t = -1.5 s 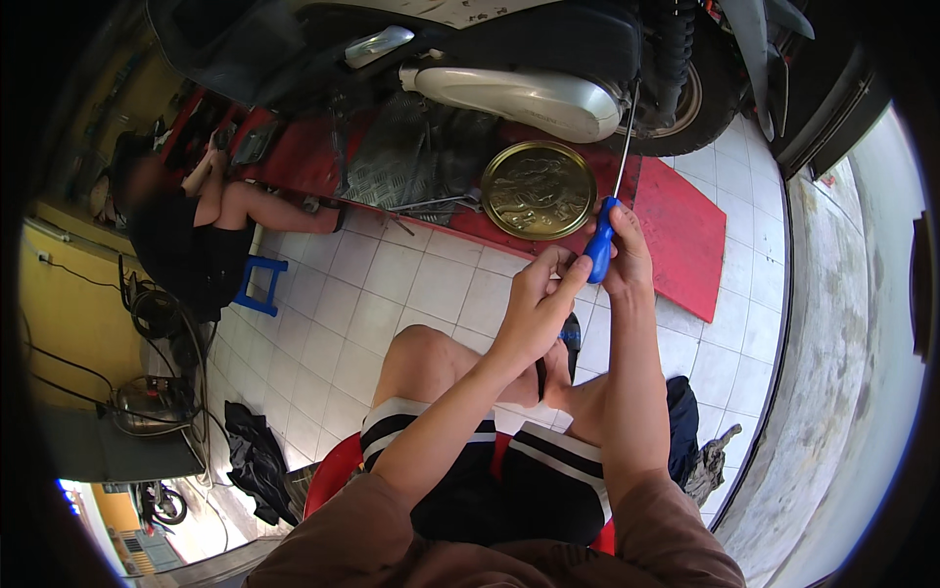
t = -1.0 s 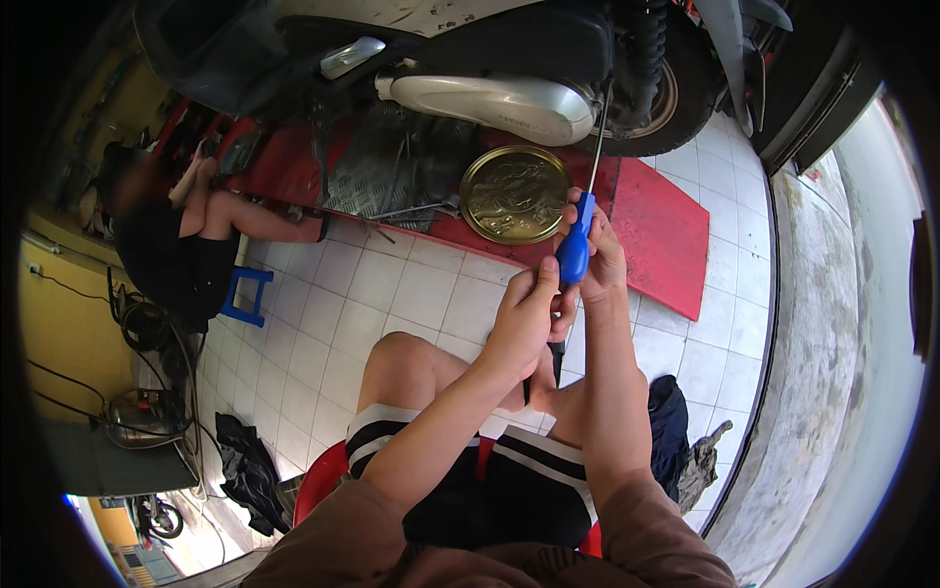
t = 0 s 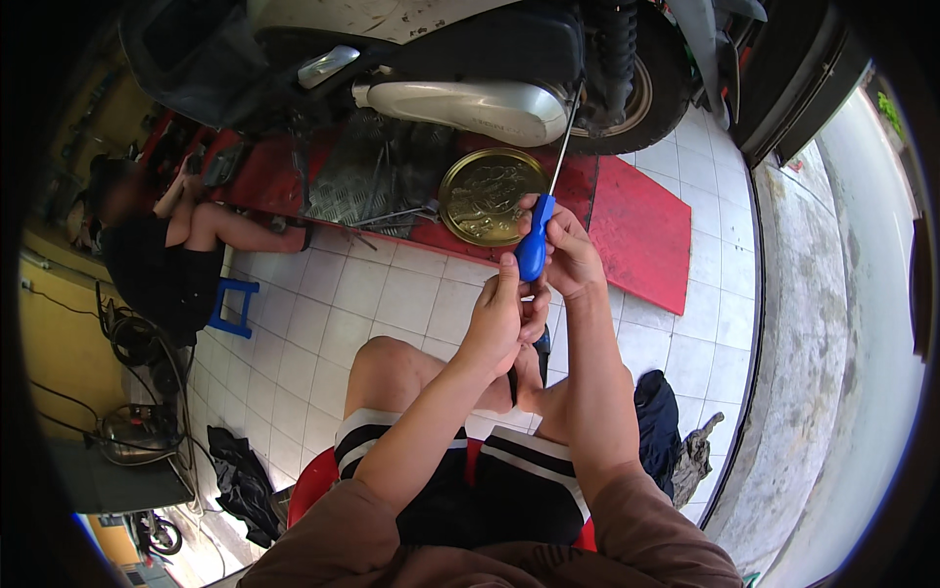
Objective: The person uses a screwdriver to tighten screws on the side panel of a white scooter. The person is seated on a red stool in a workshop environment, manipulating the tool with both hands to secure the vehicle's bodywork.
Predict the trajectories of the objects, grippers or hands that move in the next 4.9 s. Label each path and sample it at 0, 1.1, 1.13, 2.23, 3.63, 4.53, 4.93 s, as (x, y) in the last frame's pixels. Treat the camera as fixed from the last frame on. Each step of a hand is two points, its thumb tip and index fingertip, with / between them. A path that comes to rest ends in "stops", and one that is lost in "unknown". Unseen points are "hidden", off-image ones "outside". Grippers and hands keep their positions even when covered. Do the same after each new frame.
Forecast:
blue-handled screwdriver: (543, 209) (549, 212) (552, 212) (541, 209) (536, 210) (569, 219) (567, 227)
left hand: (509, 254)/(545, 283) (540, 264)/(529, 248) (541, 264)/(529, 247) (521, 256)/(519, 244) (492, 243)/(519, 258) (540, 164)/(531, 141) (594, 112)/(580, 81)
right hand: (561, 219)/(528, 206) (567, 215)/(535, 202) (569, 215)/(535, 202) (548, 221)/(526, 195) (542, 221)/(519, 201) (570, 209)/(550, 225) (548, 212)/(558, 230)

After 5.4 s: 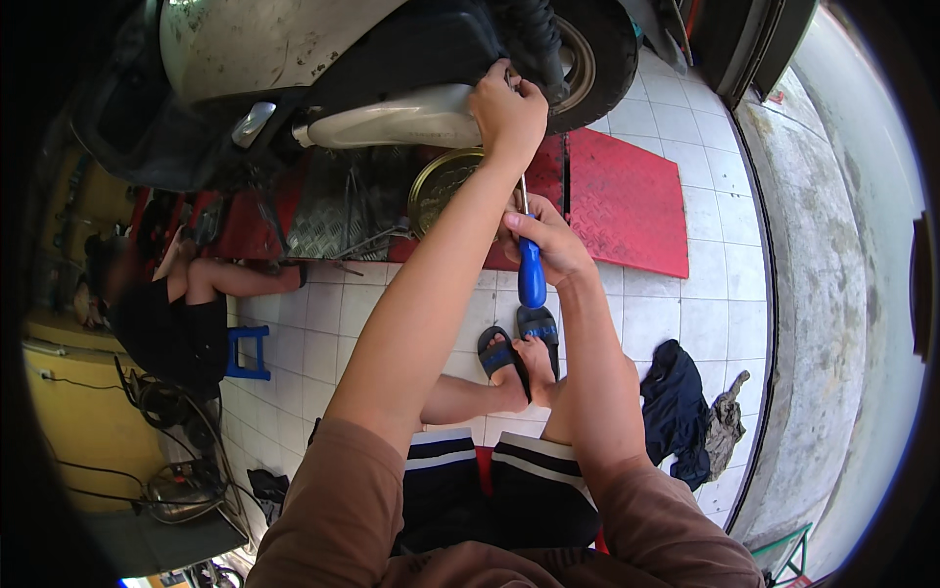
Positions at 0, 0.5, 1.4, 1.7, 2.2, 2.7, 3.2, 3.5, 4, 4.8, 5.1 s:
blue-handled screwdriver: (527, 229) (518, 219) (523, 225) (517, 266) (547, 259) (535, 242) (523, 251) (512, 251) (486, 264) (454, 209) (443, 218)
left hand: (524, 82)/(511, 68) (511, 77)/(513, 88) (501, 65)/(512, 74) (456, 123)/(467, 129) (453, 219)/(457, 222) (531, 295)/(531, 277) (531, 307)/(525, 305) (533, 304)/(526, 308) (536, 314)/(514, 319) (483, 268)/(455, 287) (466, 290)/(434, 276)
right hand: (504, 210)/(522, 231) (543, 220)/(494, 214) (540, 239)/(508, 236) (516, 290)/(517, 284) (546, 276)/(551, 268) (526, 251)/(538, 248) (519, 262)/(529, 265) (519, 264)/(523, 255) (495, 283)/(490, 277) (455, 195)/(447, 193) (454, 200)/(449, 182)

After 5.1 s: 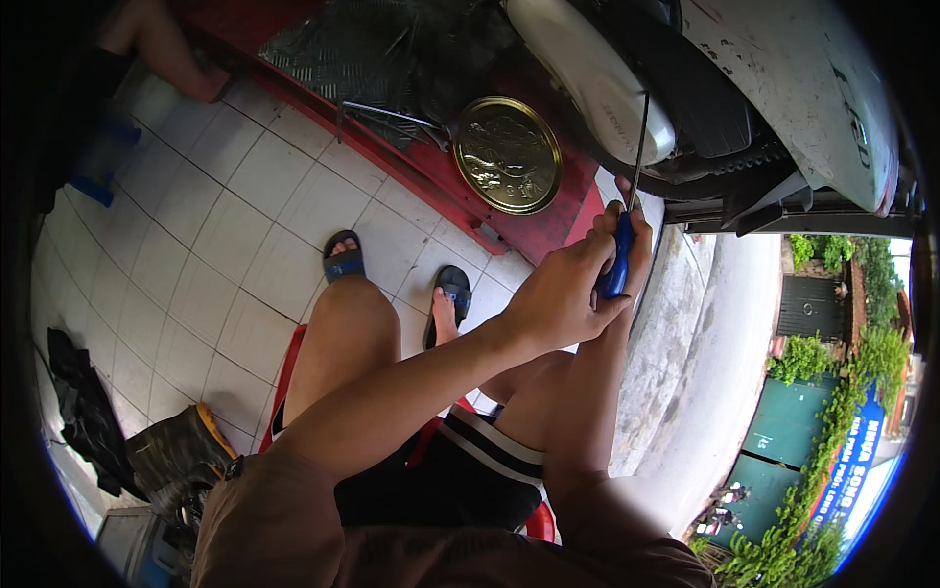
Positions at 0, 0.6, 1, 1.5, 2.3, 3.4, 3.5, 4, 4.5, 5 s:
blue-handled screwdriver: (624, 220) (622, 204) (624, 205) (625, 207) (623, 201) (626, 180) (618, 184) (614, 181) (592, 170) (592, 180)
left hand: (623, 298)/(604, 267) (606, 275)/(605, 219) (607, 276)/(605, 222) (607, 280)/(606, 223) (620, 266)/(610, 215) (616, 234)/(589, 236) (615, 235)/(581, 224) (611, 229)/(578, 261) (570, 204)/(564, 238) (574, 219)/(559, 234)
right hand: (632, 212)/(617, 182) (631, 195)/(627, 160) (633, 194)/(630, 160) (632, 199)/(630, 163) (643, 208)/(614, 171) (634, 206)/(608, 173) (633, 205)/(604, 183) (628, 204)/(595, 164) (601, 191)/(573, 158) (606, 183)/(586, 170)

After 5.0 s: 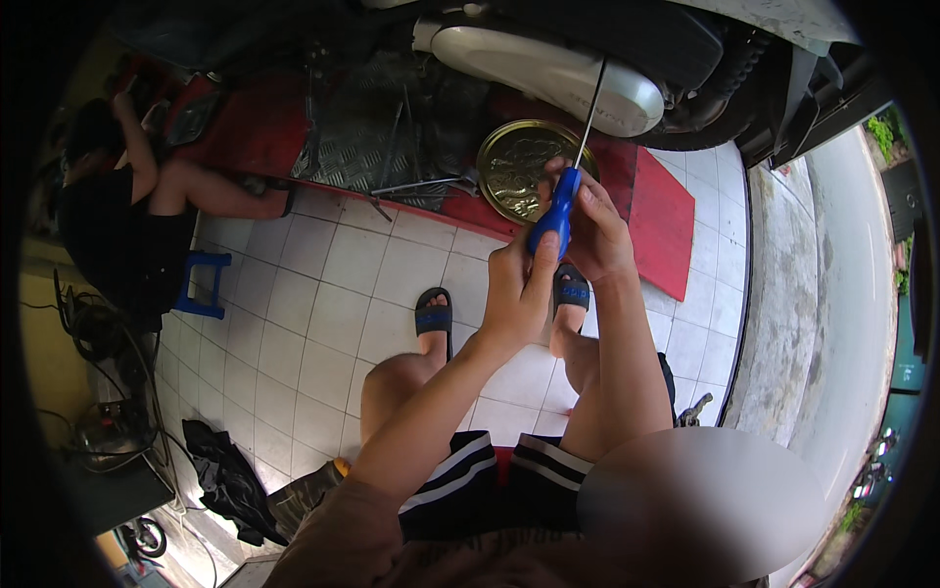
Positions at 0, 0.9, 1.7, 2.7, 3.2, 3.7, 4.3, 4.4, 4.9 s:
left hand: (553, 231)/(563, 245) (531, 219)/(544, 245) (563, 233)/(550, 254) (565, 240)/(544, 253) (559, 239)/(561, 260) (571, 247)/(557, 264) (575, 255)/(560, 253) (575, 255)/(560, 256) (583, 261)/(564, 247)

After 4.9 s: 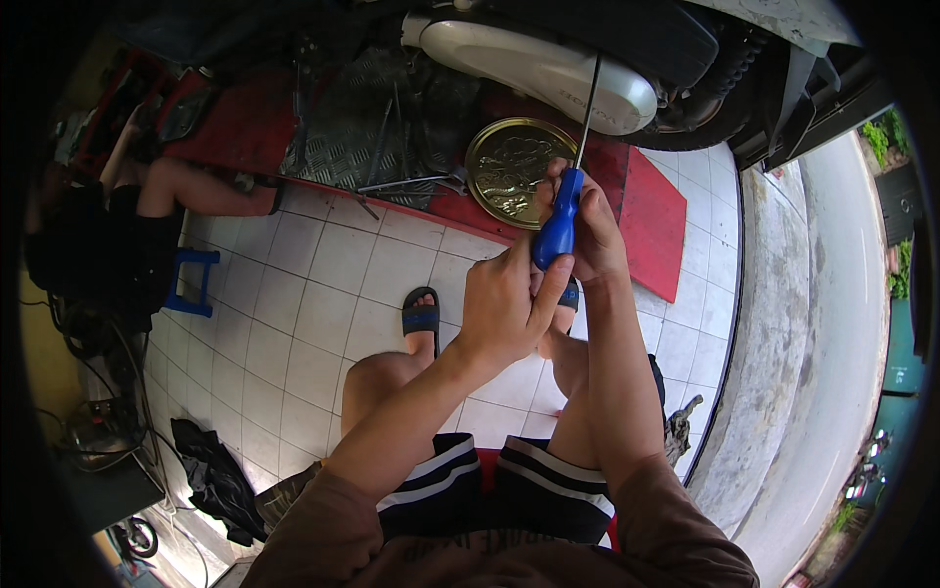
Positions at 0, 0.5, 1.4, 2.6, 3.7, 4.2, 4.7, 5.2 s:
blue-handled screwdriver: (571, 181) (571, 181) (570, 184) (573, 185) (485, 231) (541, 198) (537, 177) (525, 157)
left hand: (570, 261)/(552, 247) (573, 260)/(552, 249) (571, 259)/(544, 256) (574, 260)/(553, 251) (536, 296)/(507, 293) (571, 283)/(538, 279) (571, 249)/(542, 248) (539, 234)/(513, 220)
right hand: (590, 192)/(551, 167) (593, 199)/(548, 170) (585, 195)/(547, 170) (596, 182)/(562, 185) (473, 247)/(481, 259) (534, 197)/(514, 181) (540, 168)/(523, 143) (528, 145)/(518, 117)

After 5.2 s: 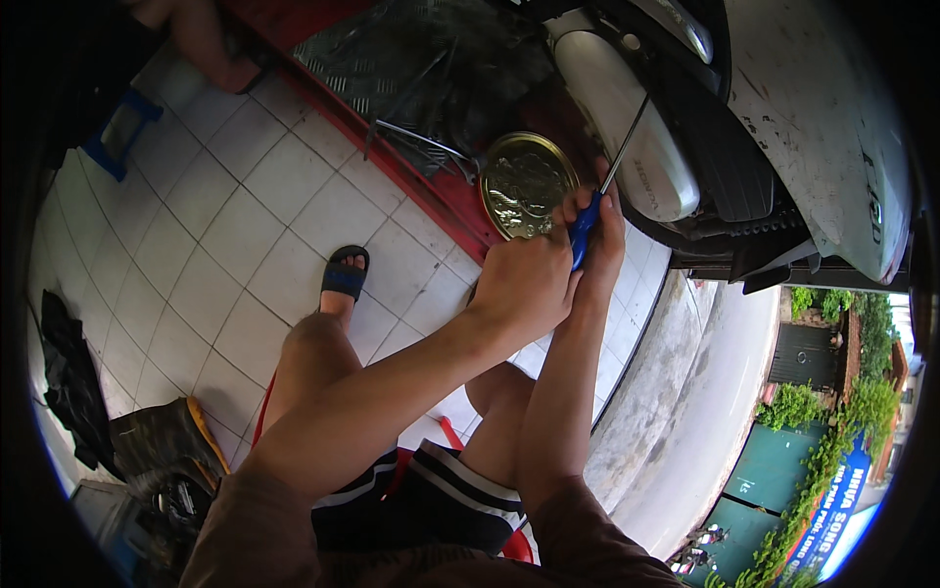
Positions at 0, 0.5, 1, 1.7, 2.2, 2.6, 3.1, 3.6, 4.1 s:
blue-handled screwdriver: (595, 201) (596, 199) (601, 200) (617, 182) (619, 164) (579, 133) (611, 150) (598, 135) (584, 135)
left hand: (574, 274)/(552, 247) (573, 275)/(552, 238) (577, 277)/(555, 252) (601, 243)/(593, 256) (610, 245)/(565, 207) (511, 144)/(557, 213) (593, 231)/(549, 203) (579, 197)/(528, 180) (554, 165)/(552, 223)
right hand: (607, 195)/(598, 160) (610, 196)/(599, 159) (615, 196)/(603, 161) (631, 209)/(600, 160) (642, 184)/(607, 152) (603, 156)/(565, 125) (634, 163)/(590, 130) (611, 150)/(581, 117) (618, 163)/(576, 119)

